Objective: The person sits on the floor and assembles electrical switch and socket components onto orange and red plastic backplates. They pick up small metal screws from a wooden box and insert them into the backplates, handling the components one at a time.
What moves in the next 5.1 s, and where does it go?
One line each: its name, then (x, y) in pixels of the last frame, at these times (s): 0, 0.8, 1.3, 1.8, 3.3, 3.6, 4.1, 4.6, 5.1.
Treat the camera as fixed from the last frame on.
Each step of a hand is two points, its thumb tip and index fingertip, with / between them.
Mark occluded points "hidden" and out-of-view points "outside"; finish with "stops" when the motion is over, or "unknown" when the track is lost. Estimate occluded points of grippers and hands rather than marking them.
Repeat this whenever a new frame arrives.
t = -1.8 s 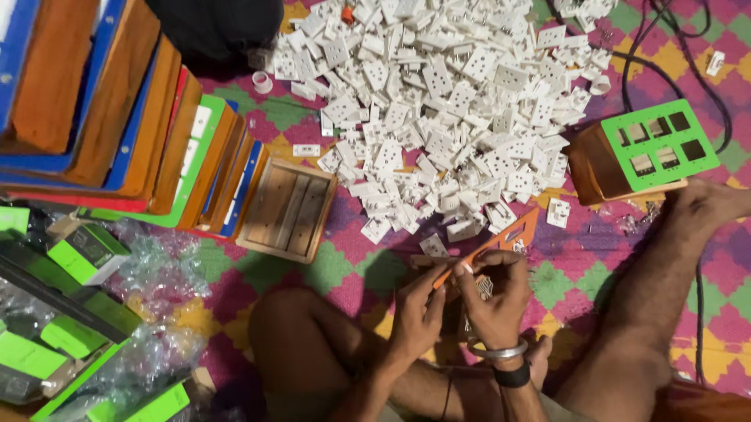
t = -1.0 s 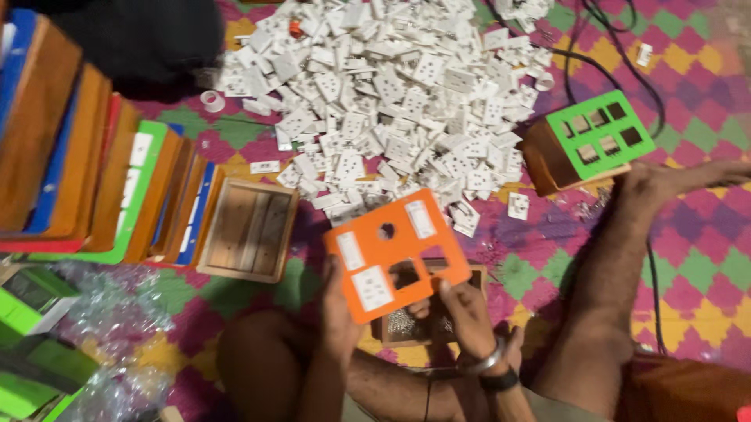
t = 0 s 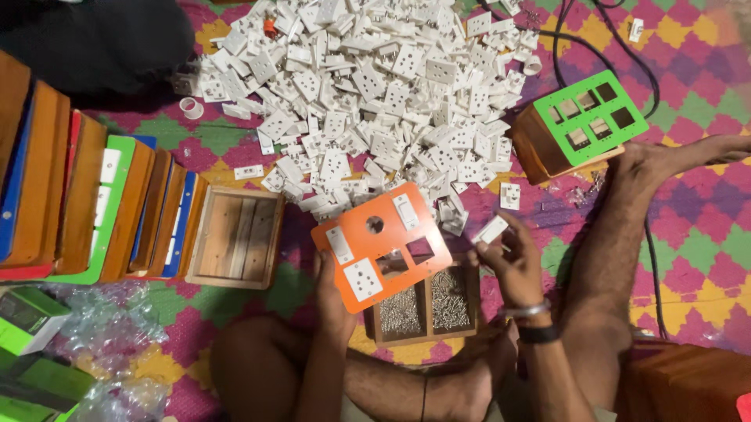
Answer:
orange plastic backplate: (380, 246) (396, 276) (380, 285) (355, 264) (381, 273) (385, 277) (388, 278) (377, 272) (376, 273)
white rocker switch: (490, 231) (401, 302) (378, 310) (361, 285) (386, 298) (388, 301) (390, 301) (381, 295) (380, 295)
left hand: (320, 255)/(335, 236) (341, 277)/(355, 252) (318, 289)/(335, 265) (296, 269)/(312, 248) (324, 276)/(343, 255) (326, 278)/(343, 254) (331, 278)/(347, 252) (318, 274)/(333, 249) (319, 273)/(334, 249)
right hand: (476, 246)/(493, 207) (417, 300)/(424, 304) (385, 321)/(393, 311) (432, 196)/(445, 192) (396, 306)/(402, 289) (398, 304)/(412, 291) (401, 298)/(414, 289) (443, 298)/(447, 296) (430, 327)/(432, 320)

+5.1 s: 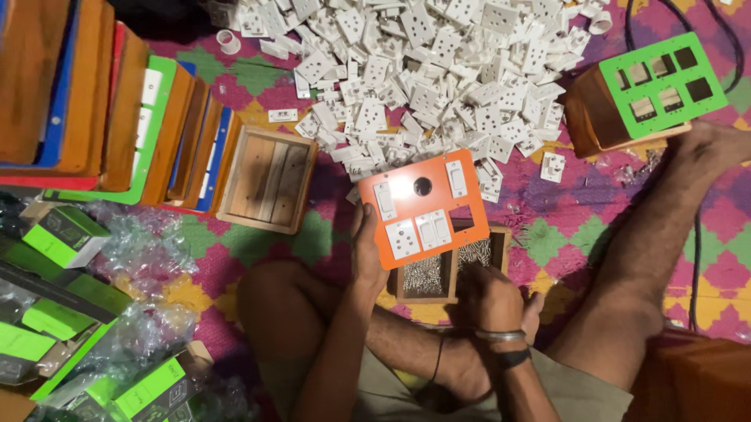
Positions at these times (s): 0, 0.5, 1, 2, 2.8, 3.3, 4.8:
orange plastic backplate: (424, 209) (431, 214) (435, 217) (440, 215) (438, 219) (443, 222) (436, 218)
white rocker switch: (426, 231) (433, 237) (436, 239) (440, 237) (438, 240) (444, 242) (437, 238)
white rocker switch: (441, 227) (447, 234) (450, 235) (455, 234) (453, 236) (458, 238) (451, 235)
left hand: (367, 201)/(382, 181) (376, 204)/(390, 184) (381, 208)/(395, 187) (381, 208)/(397, 190) (384, 207)/(398, 190) (391, 213)/(408, 200) (385, 211)/(400, 195)
right hand: (466, 273)/(468, 267) (490, 267)/(488, 267) (466, 262)/(461, 251) (475, 252)/(472, 264) (465, 272)/(465, 270) (456, 265)/(452, 256) (480, 272)/(487, 273)

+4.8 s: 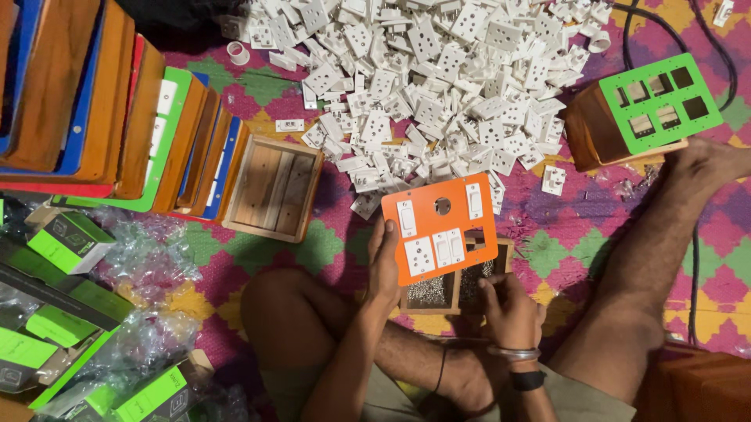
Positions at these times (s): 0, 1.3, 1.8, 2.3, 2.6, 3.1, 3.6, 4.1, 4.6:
orange plastic backplate: (440, 229) (458, 239) (458, 239) (454, 238) (461, 247) (461, 250) (460, 248) (460, 248) (464, 252)
white rocker switch: (441, 249) (454, 261) (453, 261) (450, 261) (453, 270) (456, 273) stops
white rocker switch: (455, 246) (468, 259) (466, 259) (465, 259) (468, 270) (471, 274) stops
left hand: (390, 221)/(405, 205) (408, 227)/(423, 212) (407, 229)/(422, 215) (399, 229)/(415, 213) (403, 232)/(421, 220) (405, 235)/(421, 220) (404, 235)/(420, 220) (407, 237)/(419, 218) (417, 245)/(425, 222)
right hand: (482, 283)/(489, 284) (482, 252)/(477, 245) (474, 253)/(473, 247) (477, 252)/(514, 241) (474, 256)/(492, 248) (480, 259)/(489, 246) (471, 259)/(492, 256) (477, 262)/(502, 236) (476, 261)/(501, 254)

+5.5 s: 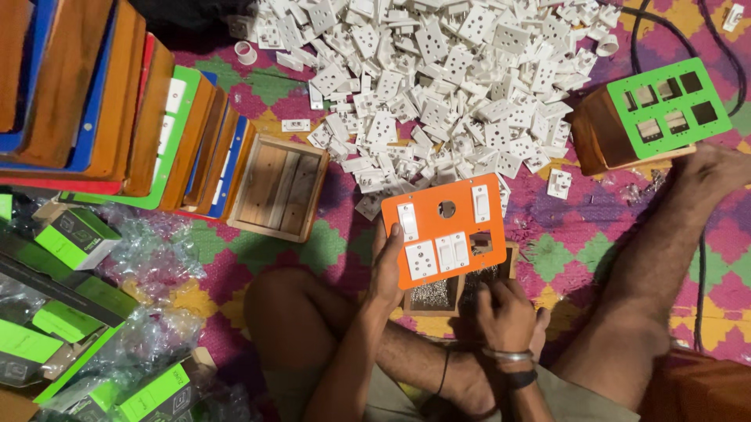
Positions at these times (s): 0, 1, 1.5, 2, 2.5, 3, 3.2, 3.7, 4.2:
orange plastic backplate: (444, 231) (455, 238) (454, 237) (459, 241) (461, 244) (459, 243) (457, 243) (455, 244) (445, 259)
white rocker switch: (445, 253) (453, 261) (452, 259) (457, 265) (458, 268) (455, 268) (455, 270) (453, 266) (437, 282)
white rocker switch: (460, 250) (467, 255) (468, 255) (470, 260) hidden hidden hidden (469, 264) (453, 281)
left hand: (396, 226)/(401, 205) (405, 228)/(414, 209) (404, 227)/(416, 214) (411, 233)/(417, 212) (416, 235)/(425, 218) (413, 236)/(423, 221) (409, 236)/(418, 218) (404, 230)/(410, 210) (435, 265)/(409, 232)
right hand: (485, 286)/(490, 281) (475, 270)/(476, 258) (461, 277)/(473, 272) (477, 261)/(477, 255) (471, 259)/(468, 254) (463, 256)/(464, 251) (463, 253)/(464, 250) (511, 252)/(508, 250) (495, 275)/(481, 285)

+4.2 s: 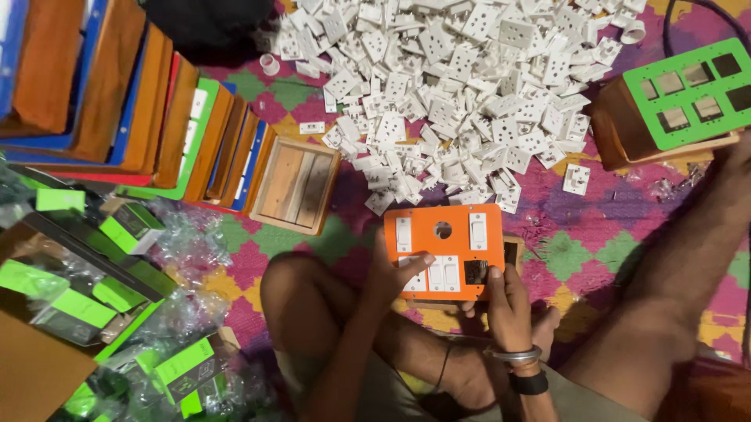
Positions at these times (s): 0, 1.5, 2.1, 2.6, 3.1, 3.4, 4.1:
orange plastic backplate: (444, 251) (460, 318) (461, 317) (459, 316) (450, 304) (479, 296) (442, 305)
white rocker switch: (435, 273) (456, 345) (455, 344) (453, 345) (445, 332) (479, 318) (427, 299)
white rocker switch: (451, 273) (474, 342) (473, 342) (470, 342) (462, 330) (495, 313) (435, 287)
left hand: (431, 256)/(409, 224) (456, 335)/(450, 306) (452, 329)/(443, 299) (450, 333)/(440, 301) (438, 313)/(418, 282) (461, 353)/(437, 288) (394, 339)/(412, 288)
right hand: (494, 268)/(482, 278) (455, 357)/(517, 302) (456, 359)/(525, 306) (456, 363)/(511, 308) (460, 353)/(517, 296) (547, 293)/(539, 262) (521, 240)/(509, 231)

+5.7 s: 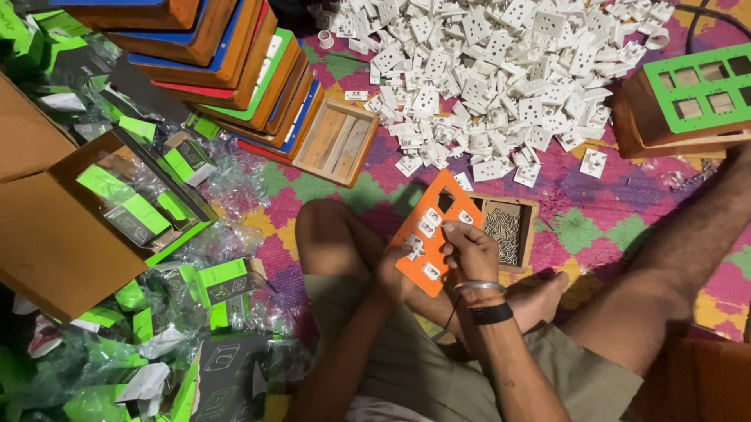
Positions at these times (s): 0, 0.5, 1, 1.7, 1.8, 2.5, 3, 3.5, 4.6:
orange plastic backplate: (437, 231) (436, 232) (431, 228) (410, 217) (412, 218) (429, 224) (428, 223) (423, 219) (418, 218)
white rocker switch: (427, 227) (425, 227) (418, 220) (398, 210) (399, 211) (421, 220) (418, 218) (414, 214) (408, 211)
white rocker switch: (433, 218) (431, 218) (424, 211) (403, 200) (403, 201) (426, 211) (425, 208) (419, 205) (413, 202)
left hand: (412, 241)/(441, 224) (408, 238)/(431, 217) (396, 228)/(419, 206) (378, 214)/(393, 197) (380, 216)/(395, 198) (409, 228)/(433, 220) (404, 228)/(426, 209) (395, 220)/(418, 202) (390, 217)/(406, 202)
right hand: (445, 218)/(440, 218) (439, 219)/(444, 222) (449, 231)/(434, 220) (440, 238)/(448, 238) (441, 237)/(448, 236) (427, 216)/(423, 222) (426, 218)/(425, 220) (431, 228)/(423, 223) (443, 233)/(453, 231)

